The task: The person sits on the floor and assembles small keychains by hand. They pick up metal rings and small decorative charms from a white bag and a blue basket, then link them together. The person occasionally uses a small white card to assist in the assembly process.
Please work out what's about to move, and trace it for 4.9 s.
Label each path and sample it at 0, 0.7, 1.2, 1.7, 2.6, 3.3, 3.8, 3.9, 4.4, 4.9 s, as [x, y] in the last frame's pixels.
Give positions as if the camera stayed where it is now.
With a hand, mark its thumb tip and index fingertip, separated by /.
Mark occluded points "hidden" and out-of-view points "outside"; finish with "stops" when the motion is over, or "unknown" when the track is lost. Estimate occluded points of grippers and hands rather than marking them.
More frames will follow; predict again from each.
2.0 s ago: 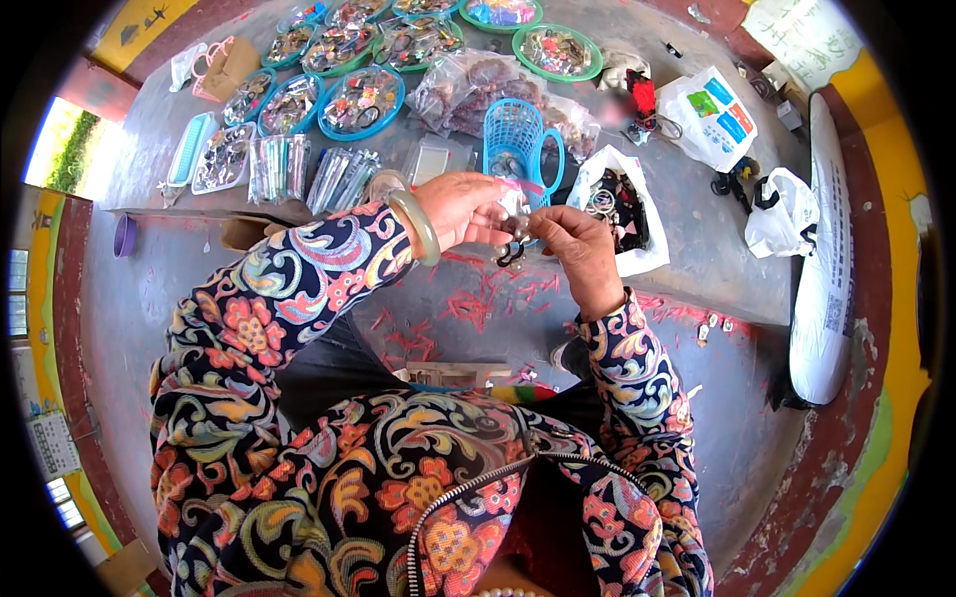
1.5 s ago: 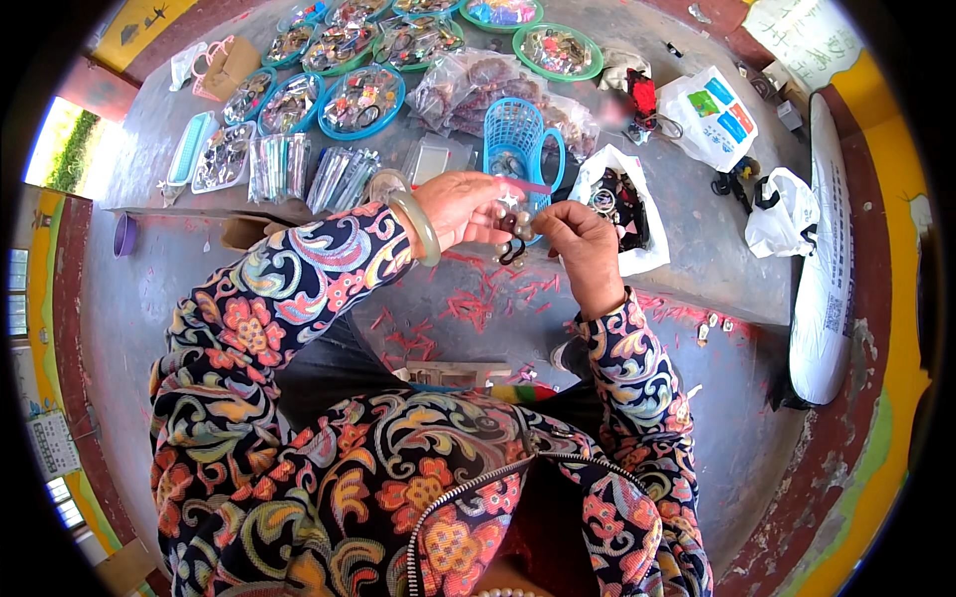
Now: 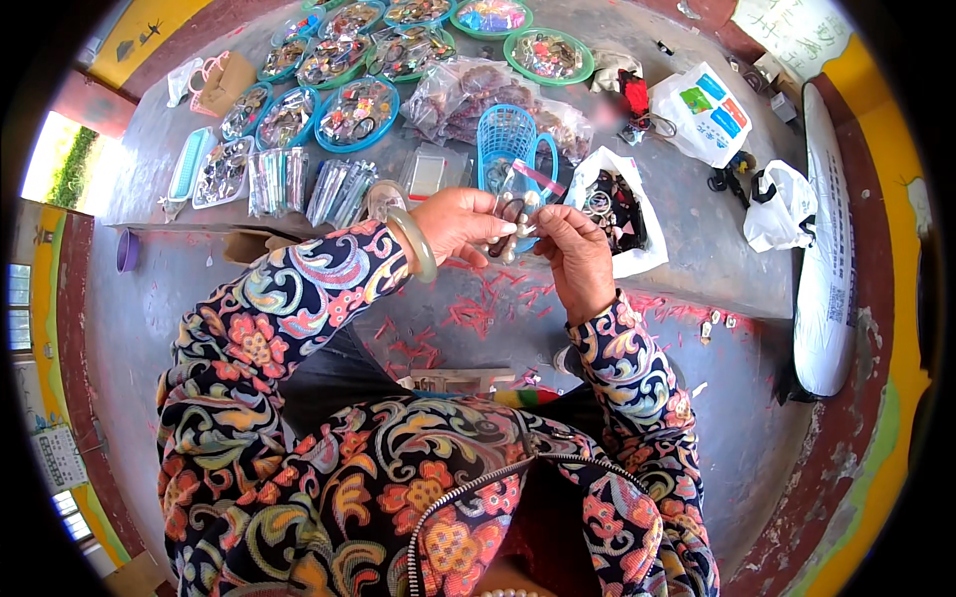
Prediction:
red adhesive backing strip: [539, 178] [542, 189] [530, 193] [527, 194] [529, 197] [529, 202] [518, 206] [518, 210] hidden hidden
left hand: [508, 222]/[514, 221] [512, 217]/[519, 216] [499, 196]/[515, 202] [500, 196]/[518, 200] [499, 198]/[511, 199] [499, 197]/[513, 200] [508, 213]/[519, 210] [508, 217]/[521, 213] [507, 229]/[521, 221] [503, 237]/[521, 225]
right hand: [552, 215]/[542, 216] [554, 212]/[540, 208] [546, 216]/[534, 214] [547, 216]/[536, 214] [550, 215]/[540, 216] [549, 216]/[542, 217] [532, 219]/[531, 206] [531, 220]/[530, 206] [528, 227]/[525, 213] [525, 234]/[525, 221]

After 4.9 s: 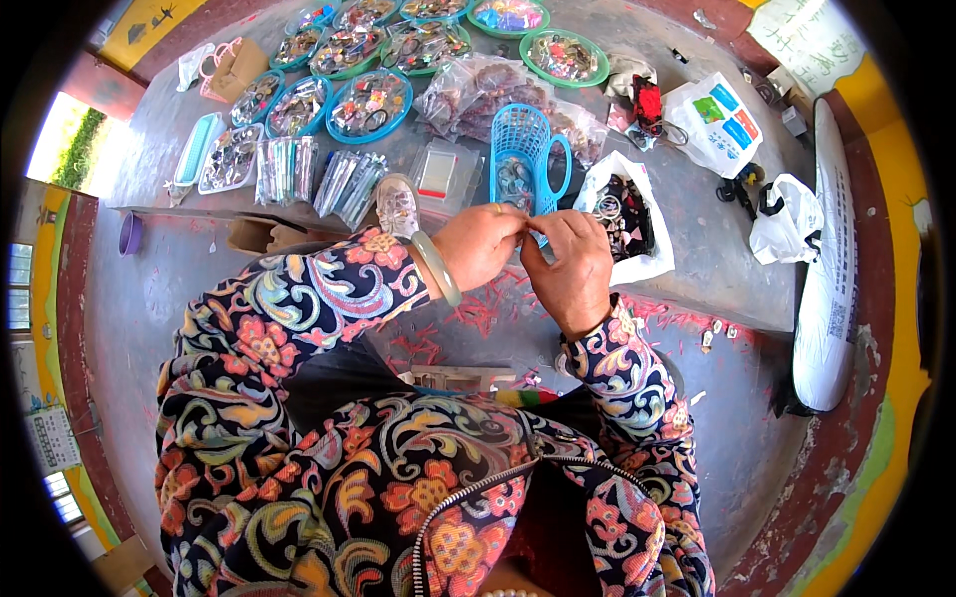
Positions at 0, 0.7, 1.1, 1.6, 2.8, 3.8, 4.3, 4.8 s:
beaded hair tie in clear packet: hidden [511, 232] [516, 234] hidden [515, 249] [534, 252] [553, 256] [545, 211]
red adhesive backing strip: hidden [534, 213] [533, 213] hidden [653, 257] hidden hidden hidden
left hand: [516, 238]/[534, 228] [517, 211]/[531, 217] [520, 215]/[531, 217] [516, 231]/[530, 224] [522, 212]/[534, 218] [539, 212]/[552, 223] [569, 207]/[583, 219] [534, 173]/[554, 176]
right hand: [538, 237]/[539, 224] [559, 224]/[557, 211] [546, 229]/[546, 216] [536, 234]/[542, 220] [684, 255]/[676, 256] [696, 421]/[693, 418] [699, 305]/[690, 285] [582, 203]/[580, 195]

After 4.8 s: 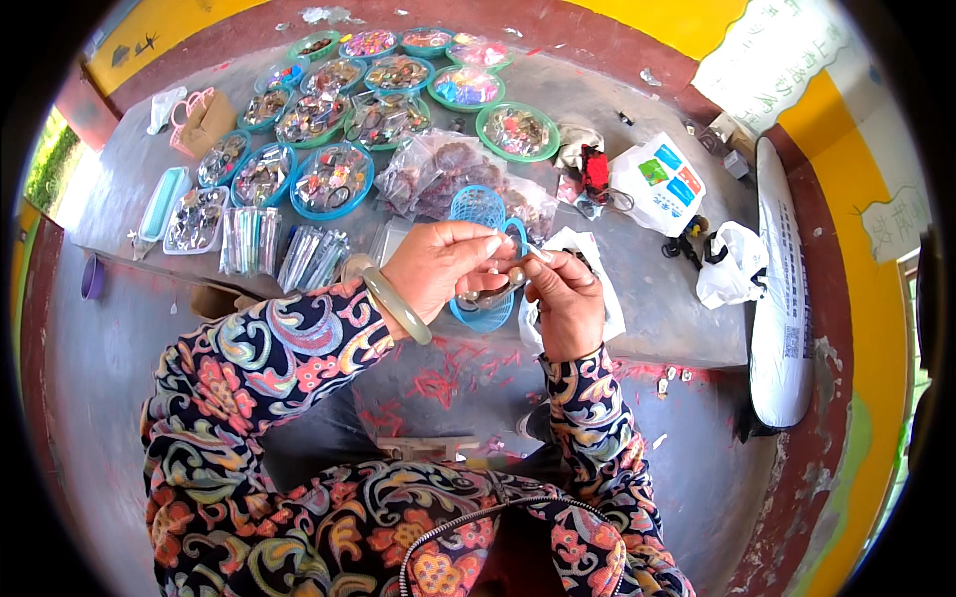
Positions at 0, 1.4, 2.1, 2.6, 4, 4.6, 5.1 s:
beaded hair tie in clear packet: [500, 276] [503, 289] [501, 291] [499, 303] [509, 319] [504, 314] [499, 297]
left hand: [489, 239]/[508, 243] [495, 257]/[506, 259] [500, 254]/[511, 254] [493, 265]/[506, 267] [488, 270]/[510, 272] [493, 272]/[502, 280] [496, 268]/[503, 269]
right hand: [534, 266]/[532, 259] [537, 271]/[537, 261] [530, 281]/[530, 275] [530, 280]/[528, 272] [542, 286]/[534, 279] [533, 288]/[526, 276] [533, 274]/[523, 262]

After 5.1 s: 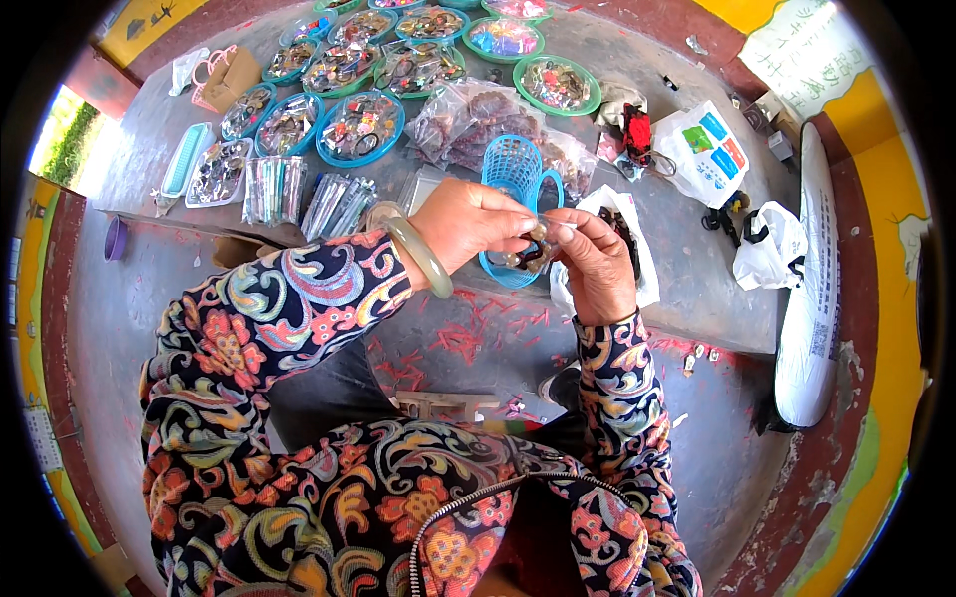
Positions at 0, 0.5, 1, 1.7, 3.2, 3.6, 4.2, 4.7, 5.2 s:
beaded hair tie in clear packet: [527, 251] [533, 263] [531, 258] [524, 263] [525, 228] [523, 232] [513, 242] stops
left hand: [526, 221]/[533, 222] [529, 222]/[535, 229] [528, 220]/[537, 223] [530, 224]/[534, 229] [513, 213]/[518, 209] [509, 211]/[517, 207] [511, 212]/[516, 209] [508, 241]/[514, 214] [515, 225]/[521, 213]
right hand: [564, 230]/[555, 216] [563, 234]/[562, 232] [567, 231]/[565, 231] [552, 238]/[551, 233] [555, 238]/[549, 223] [552, 234]/[545, 225] [534, 247]/[532, 230] [533, 243]/[534, 233] [543, 234]/[543, 228]

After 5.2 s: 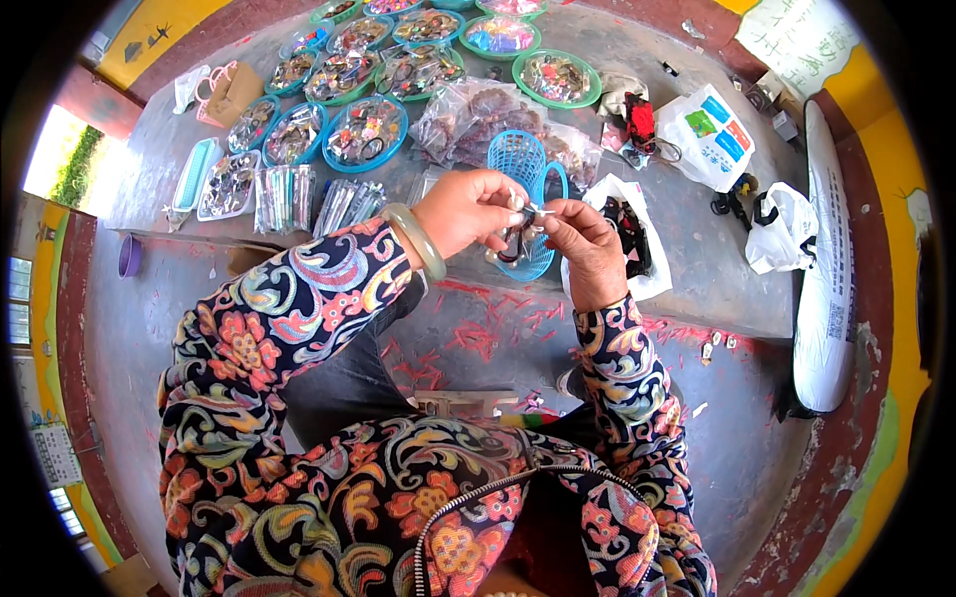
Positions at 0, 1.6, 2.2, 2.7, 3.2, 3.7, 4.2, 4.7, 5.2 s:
beaded hair tie in clear packet: [517, 236] [533, 233] [530, 213] [526, 230] [533, 234] [533, 243] [533, 247] [522, 218] [522, 221]
left hand: [521, 215]/[527, 203] [503, 205]/[534, 190] [518, 181]/[531, 174] [520, 208]/[530, 202] [523, 203]/[538, 207] [527, 207]/[541, 215] [529, 230]/[534, 226] [511, 198]/[520, 195] [512, 206]/[518, 204]
right hand: [550, 223]/[549, 218] [569, 210]/[537, 210] [554, 223]/[555, 210] [556, 219]/[560, 203] [568, 215]/[565, 211] [574, 217]/[572, 214] [574, 210]/[562, 208] [558, 217]/[556, 220] [561, 216]/[557, 214]

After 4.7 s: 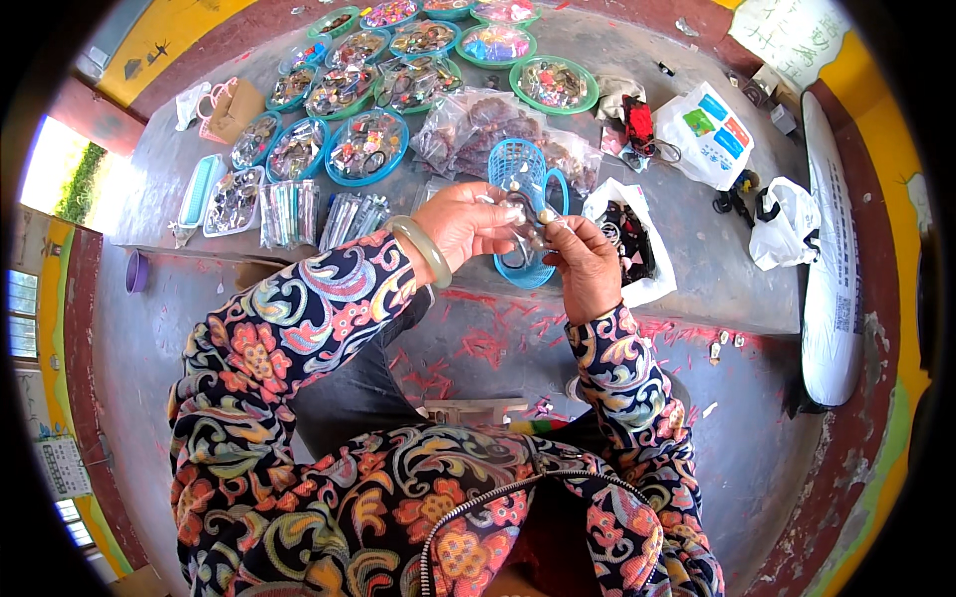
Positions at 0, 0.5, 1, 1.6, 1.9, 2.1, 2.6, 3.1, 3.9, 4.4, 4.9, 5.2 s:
empty clear packet with white card: [441, 199] [441, 199] [441, 199] [441, 199] [441, 199] [441, 199] [441, 199] [441, 199] [441, 199] [441, 199] [418, 174] [438, 165]
left hand: [511, 208]/[519, 204] [512, 215]/[518, 213] [520, 222]/[521, 229] [515, 217]/[521, 214] [510, 219]/[518, 218] [516, 216]/[524, 212] [471, 176]/[481, 180] [461, 176]/[472, 181] [450, 147]/[443, 156] [457, 220]/[445, 219] [442, 221]/[434, 217] [455, 222]/[444, 212]
right hand: [558, 224]/[556, 227] [561, 223]/[557, 221] [548, 231]/[545, 228] [550, 231]/[549, 228] [549, 233]/[544, 226] [555, 231]/[549, 221] [561, 243]/[561, 243] [552, 264]/[551, 275] [514, 339]/[519, 334] [519, 344]/[527, 337] [510, 349]/[513, 339] [513, 353]/[516, 341]

